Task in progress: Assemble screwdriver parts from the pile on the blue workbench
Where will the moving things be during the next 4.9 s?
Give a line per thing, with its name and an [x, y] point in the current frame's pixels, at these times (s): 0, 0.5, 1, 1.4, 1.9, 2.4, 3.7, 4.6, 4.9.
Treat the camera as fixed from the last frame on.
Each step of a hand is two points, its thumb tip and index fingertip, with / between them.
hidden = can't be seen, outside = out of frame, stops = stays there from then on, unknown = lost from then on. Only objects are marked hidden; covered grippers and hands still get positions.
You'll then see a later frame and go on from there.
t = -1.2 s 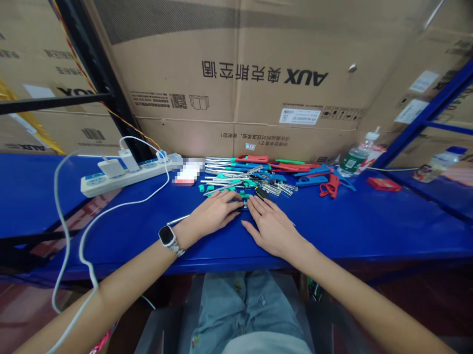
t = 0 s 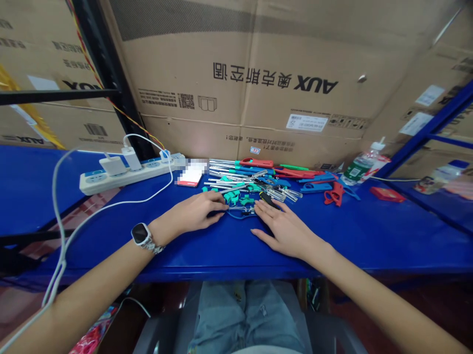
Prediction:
left hand: [223, 213]/[230, 213] [222, 209]/[231, 210] [225, 208]/[227, 212] [225, 206]/[229, 209] [223, 207]/[231, 207] [222, 209]/[228, 210] [233, 205]/[235, 209] [233, 208]/[234, 213] [230, 209]/[234, 211]
right hand: [252, 230]/[250, 209] [241, 207]/[239, 203] [239, 207]/[238, 213] [241, 207]/[239, 213] [242, 209]/[239, 215] [244, 206]/[243, 210] stops

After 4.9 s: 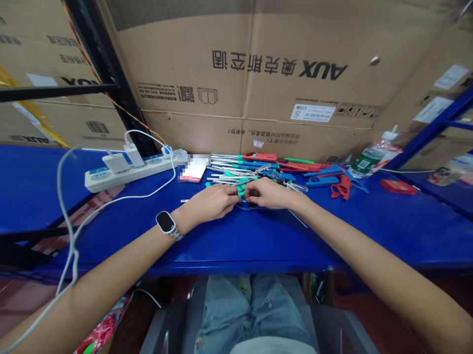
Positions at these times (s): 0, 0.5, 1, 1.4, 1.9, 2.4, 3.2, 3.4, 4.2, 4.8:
blue handle shell with metal insert: [247, 205] [248, 205] [246, 206] [246, 205] [246, 203] [243, 200] [241, 203] [242, 204] [257, 206] [257, 206]
metal rod with green collar: [203, 201] [203, 200] [202, 201] [202, 201] [211, 199] [206, 197] [210, 199] [210, 199] [214, 198] [218, 199]
left hand: [233, 203]/[238, 206] [233, 204]/[239, 205] [235, 206]/[240, 206] [236, 206]/[240, 206] [223, 202]/[229, 202] [224, 198]/[229, 200] [227, 199]/[231, 202] [227, 200]/[230, 205] [231, 198]/[235, 195] unknown
right hand: [251, 199]/[247, 203] [252, 200]/[247, 203] [246, 201]/[242, 205] [247, 203]/[241, 206] [248, 201]/[245, 203] [237, 205]/[235, 201] [236, 203]/[229, 204] [236, 203]/[229, 204] [253, 185]/[247, 187] [282, 179]/[275, 171]

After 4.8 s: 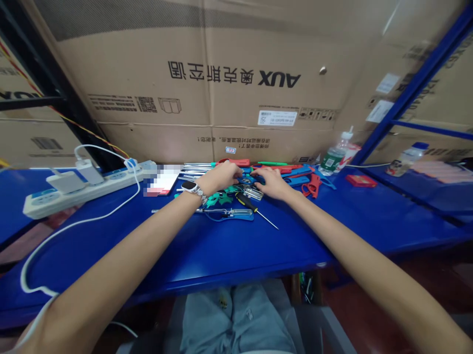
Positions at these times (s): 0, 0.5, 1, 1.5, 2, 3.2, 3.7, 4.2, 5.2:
blue plastic handle cover: [248, 174] [230, 196] [228, 202] [266, 190] hidden [267, 201] stops
small green plastic piece: hidden hidden hidden hidden [227, 199] [218, 196] [220, 204] [217, 206] [218, 213]
right hand: [256, 184]/[249, 176] [238, 201]/[233, 191] [233, 205]/[227, 198] [262, 189]/[254, 181] [231, 201]/[234, 200] [220, 198]/[218, 193] [219, 197]/[218, 201] [214, 199]/[228, 214] [225, 210]/[224, 207]

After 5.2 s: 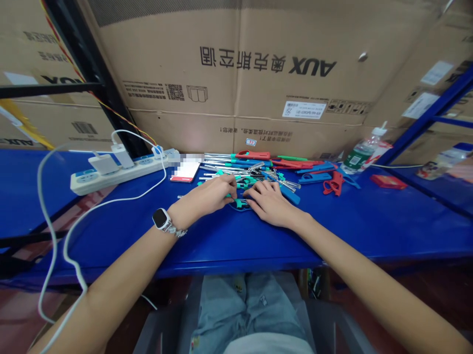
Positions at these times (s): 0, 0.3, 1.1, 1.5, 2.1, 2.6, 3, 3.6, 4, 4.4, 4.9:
metal rod with green collar: [207, 200] [207, 200] [207, 200] [207, 200] [207, 200] [207, 200] [202, 205] [199, 209] hidden hidden hidden

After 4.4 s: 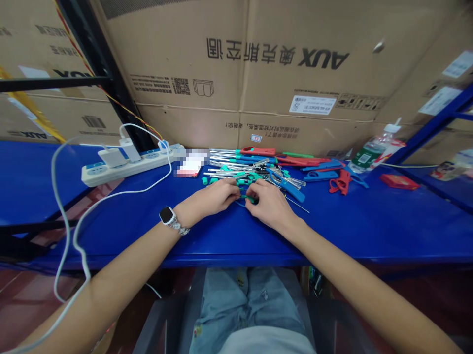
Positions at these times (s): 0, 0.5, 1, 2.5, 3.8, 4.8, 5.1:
black and yellow screwdriver: [288, 200] [288, 200] [288, 200] [288, 200] [288, 200] [288, 200] [280, 186]
blue handle shell with metal insert: [248, 199] [250, 198] [248, 198] [248, 198] [250, 200] [254, 200] [261, 200]
blue plastic handle cover: [293, 191] [293, 191] [293, 191] [293, 191] [293, 191] [293, 191] [288, 183]
left hand: [239, 196]/[240, 200] [236, 195]/[236, 200] [237, 196]/[237, 200] [237, 194]/[237, 199] [244, 202]/[243, 209] [247, 206]/[249, 195] [252, 208]/[252, 197]
right hand: [247, 199]/[246, 198] [249, 198]/[246, 199] [251, 198]/[248, 200] [250, 197]/[247, 202] [252, 199]/[246, 199] [250, 201]/[244, 190] [268, 187]/[264, 180]

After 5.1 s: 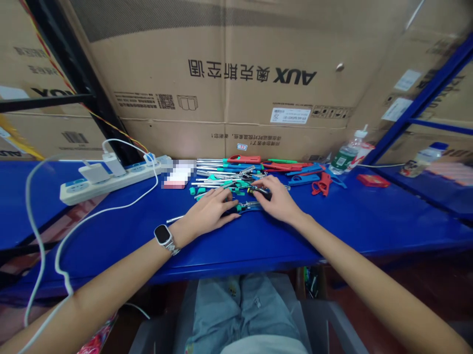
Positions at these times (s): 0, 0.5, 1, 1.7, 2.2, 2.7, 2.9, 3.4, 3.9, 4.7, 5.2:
blue handle shell with metal insert: [250, 206] [244, 208] [244, 208] [244, 208] [242, 208] [236, 210] [237, 210] [240, 209] [245, 210] stops
metal rod with green collar: [197, 214] [213, 207] [213, 207] [203, 209] [197, 210] stops
blue plastic handle cover: [273, 188] [264, 178] [244, 183] [236, 205] [240, 205] [236, 207] [238, 207] [242, 207] [247, 208] [248, 209] [250, 210]
left hand: [240, 216]/[239, 205] [252, 183]/[256, 178] [224, 182]/[237, 178] [213, 202]/[224, 202] [240, 215]/[233, 204] [239, 217]/[233, 206] [241, 215]/[238, 205] [243, 213]/[239, 204] [245, 214]/[245, 204] stops
right hand: [254, 194]/[249, 187] [262, 188]/[261, 179] [247, 194]/[241, 182] [236, 213]/[229, 206] [237, 213]/[229, 205] [248, 205]/[247, 207] [248, 204]/[247, 207] [252, 206]/[245, 206] [256, 208]/[250, 205] [256, 217]/[254, 208] [257, 218]/[255, 207]

